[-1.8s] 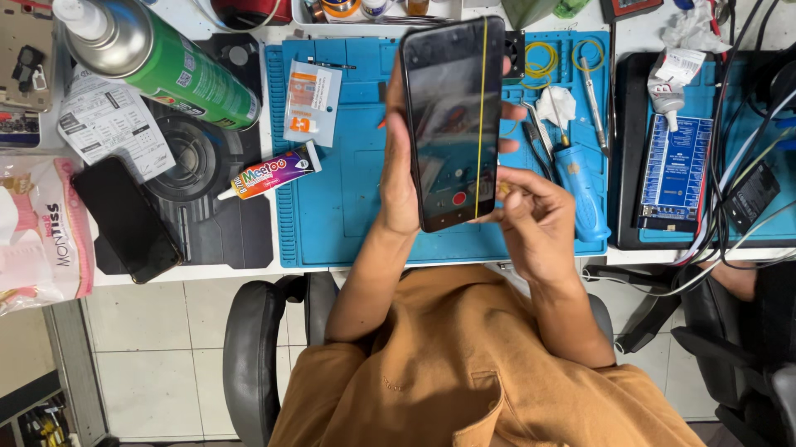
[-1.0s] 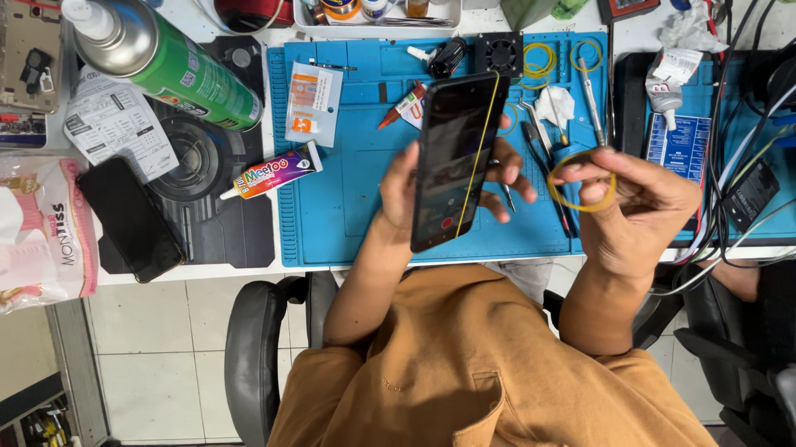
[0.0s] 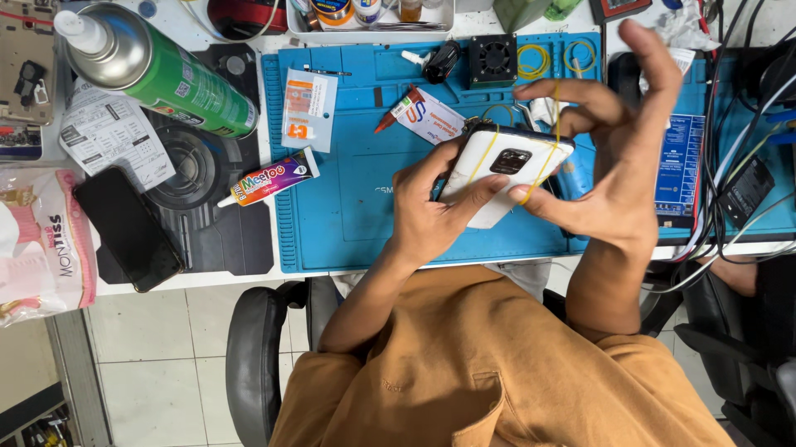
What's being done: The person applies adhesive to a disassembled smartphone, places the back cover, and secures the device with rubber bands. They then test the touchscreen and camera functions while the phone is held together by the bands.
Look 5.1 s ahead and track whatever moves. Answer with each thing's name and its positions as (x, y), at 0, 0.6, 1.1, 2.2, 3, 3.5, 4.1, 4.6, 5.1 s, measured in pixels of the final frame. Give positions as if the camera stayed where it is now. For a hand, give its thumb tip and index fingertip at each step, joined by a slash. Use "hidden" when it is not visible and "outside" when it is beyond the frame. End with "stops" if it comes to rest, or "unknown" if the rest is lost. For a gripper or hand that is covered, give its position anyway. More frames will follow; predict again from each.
smartphone with white back: (504, 174) (442, 145) (395, 156) (411, 164) (416, 146) (429, 148) stops
yellow rubber band: (552, 147) (454, 139) hidden (396, 169) (398, 157) (411, 153) (411, 155) (415, 158) (416, 158)
yellow rubber band: (500, 115) (500, 115) (500, 115) (513, 117) hidden hidden hidden hidden (488, 161)
left hand: (502, 180)/(484, 145) (437, 137)/(424, 116) (368, 153)/(340, 95) (350, 134)/(403, 79) (345, 132)/(365, 79) (365, 143)/(378, 84) (367, 146)/(379, 81) (370, 144)/(380, 81) (370, 133)/(399, 72)
right hand: (510, 187)/(630, 47) (464, 209)/(530, 112) (443, 225)/(494, 179) (523, 115)/(520, 111) (436, 257)/(490, 152) (436, 225)/(492, 135) (443, 228)/(493, 139) (453, 221)/(499, 137) (466, 206)/(505, 142)

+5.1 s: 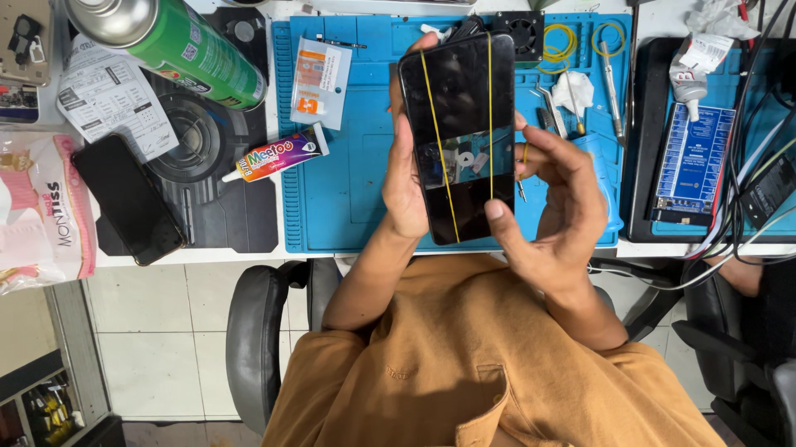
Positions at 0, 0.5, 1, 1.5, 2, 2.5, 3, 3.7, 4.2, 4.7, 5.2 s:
left hand: (392, 115)/(426, 48) (401, 131)/(423, 59) (406, 135)/(431, 60) (408, 132)/(432, 61) (402, 127)/(428, 52) (393, 121)/(415, 52) (389, 118)/(410, 49) (386, 123)/(412, 52) (395, 123)/(421, 52) (396, 123)/(421, 52) (401, 120)/(425, 50)
right hand: (488, 199)/(536, 133) (475, 166)/(550, 109) (511, 165)/(564, 107) (532, 165)/(573, 112) (498, 186)/(577, 105) (460, 217)/(567, 109) (476, 228)/(550, 122) (479, 231)/(560, 119) (491, 214)/(580, 112) (498, 225)/(582, 112) (482, 219)/(583, 119)

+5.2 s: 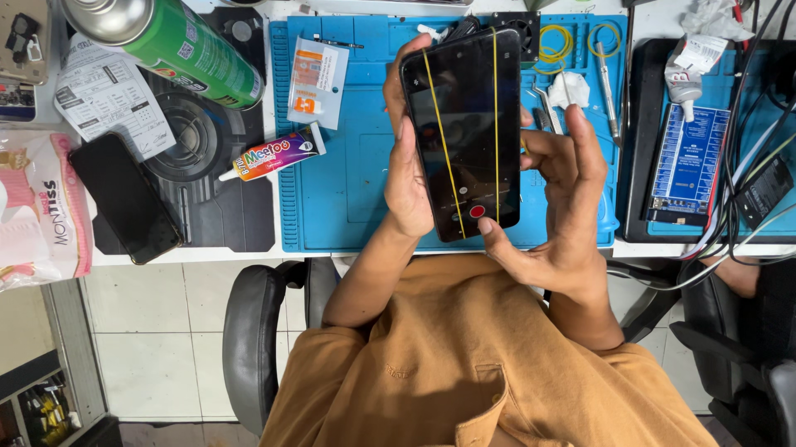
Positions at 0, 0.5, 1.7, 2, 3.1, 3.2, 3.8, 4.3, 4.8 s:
smartphone with white back: (463, 137) (468, 138) (492, 190) (505, 198) (513, 217) (520, 222) (518, 269) (509, 232) (550, 241)
yellow rubber band: (444, 143) (449, 145) (460, 203) (470, 210) (479, 221) (488, 225) (496, 272) (471, 234) (509, 260)
yellow rubber band: (524, 148) (529, 149) hidden hidden (733, 141) (708, 141) (529, 274) (602, 250) (629, 238)
left hand: (399, 119)/(424, 49) (406, 122)/(429, 52) (411, 183)/(531, 175) (429, 191)/(538, 200) (442, 196)/(550, 190) (452, 201)/(559, 208) (462, 218)/(561, 229) (420, 200)/(549, 211) (470, 251)/(577, 210)
right hand: (481, 218)/(580, 117) (483, 212)/(588, 115) (448, 316)/(632, 222) (445, 311)/(648, 243) (704, 124)/(664, 103) (656, 147)/(632, 93) (563, 273)/(433, 132) (604, 205)/(646, 100) (604, 278)/(609, 211)

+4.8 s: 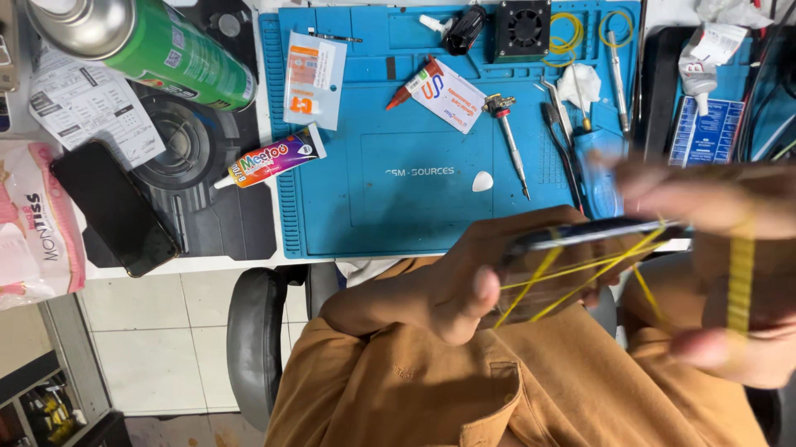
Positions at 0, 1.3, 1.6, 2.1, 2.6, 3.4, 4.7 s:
smartphone with white back: (572, 267) (530, 280) (511, 259) (496, 263) (501, 262) (503, 253) (492, 173)
yellow rubber band: (527, 286) (492, 280) (485, 254) (467, 257) (473, 254) (475, 249) (463, 179)
yellow rubber band: (659, 263) (551, 259) (528, 241) (512, 239) (517, 240) (525, 234) (492, 144)
left hand: (487, 280)/(600, 228) (491, 218)/(557, 285) (472, 212)/(542, 269) (456, 208)/(529, 259) (459, 214)/(528, 269) (458, 205)/(535, 259) (410, 168)/(470, 69)
right hand: (628, 302)/(639, 236) (623, 290)/(507, 221) (610, 264)/(492, 197) (597, 263)/(456, 205) (600, 262)/(461, 200) (615, 243)/(489, 166) (515, 266)/(631, 151)

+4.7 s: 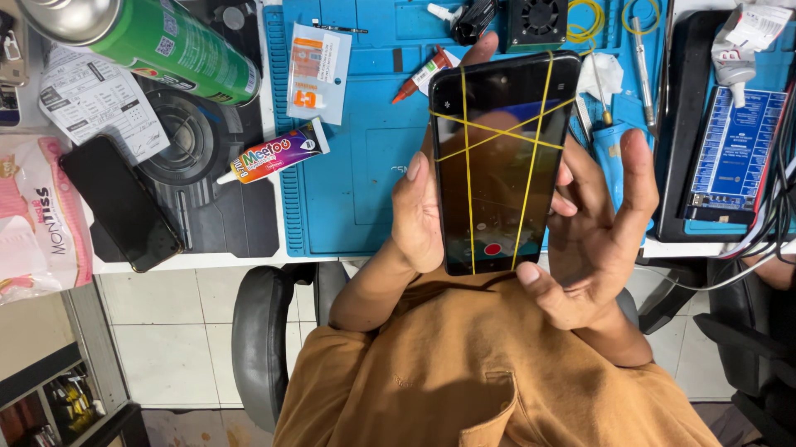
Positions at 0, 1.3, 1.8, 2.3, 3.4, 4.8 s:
smartphone with white back: (500, 164) (500, 151) (502, 152) (501, 151) (516, 167) (490, 158)
yellow rubber band: (500, 133) (499, 123) (502, 125) (501, 124) (515, 147) (491, 128)
left hand: (414, 157)/(478, 55) (425, 154)/(468, 54) (429, 158)/(468, 52) (428, 156)/(469, 53) (446, 177)/(469, 50) (413, 157)/(445, 53)
right hand: (524, 262)/(649, 142) (482, 246)/(629, 153) (478, 242)/(628, 151) (496, 248)/(641, 143) (537, 208)/(668, 140) (493, 263)/(625, 146)

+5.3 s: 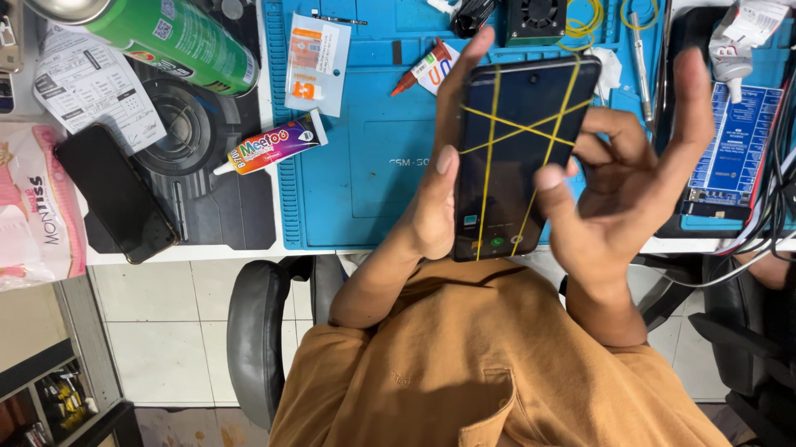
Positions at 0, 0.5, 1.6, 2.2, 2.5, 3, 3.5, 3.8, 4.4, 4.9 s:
smartphone with white back: (520, 158) (510, 151) (505, 147) (501, 146) (512, 153) (516, 154) (505, 147) (501, 148) (500, 146) (519, 155)
yellow rubber band: (488, 164) (482, 158) (479, 156) (473, 153) (483, 160) (486, 162) (477, 156) (474, 155) (473, 153) (492, 162)
yellow rubber band: (522, 128) (512, 119) (507, 115) (503, 117) (514, 127) (518, 130) (507, 117) (503, 117) (503, 115) (524, 130)
left hand: (448, 151)/(465, 49) (439, 145)/(462, 46) (439, 146)/(456, 42) (426, 146)/(455, 42) (443, 158)/(464, 44) (448, 158)/(464, 45) (430, 143)/(455, 33) (429, 141)/(456, 28) (424, 143)/(457, 45) (458, 163)/(463, 47)
right hand: (534, 181)/(692, 88) (494, 202)/(641, 104) (484, 215)/(634, 109) (497, 201)/(645, 99) (517, 175)/(678, 76) (527, 162)/(677, 63) (504, 181)/(649, 77) (520, 175)/(651, 75) (529, 176)/(652, 76) (522, 156)/(669, 73)

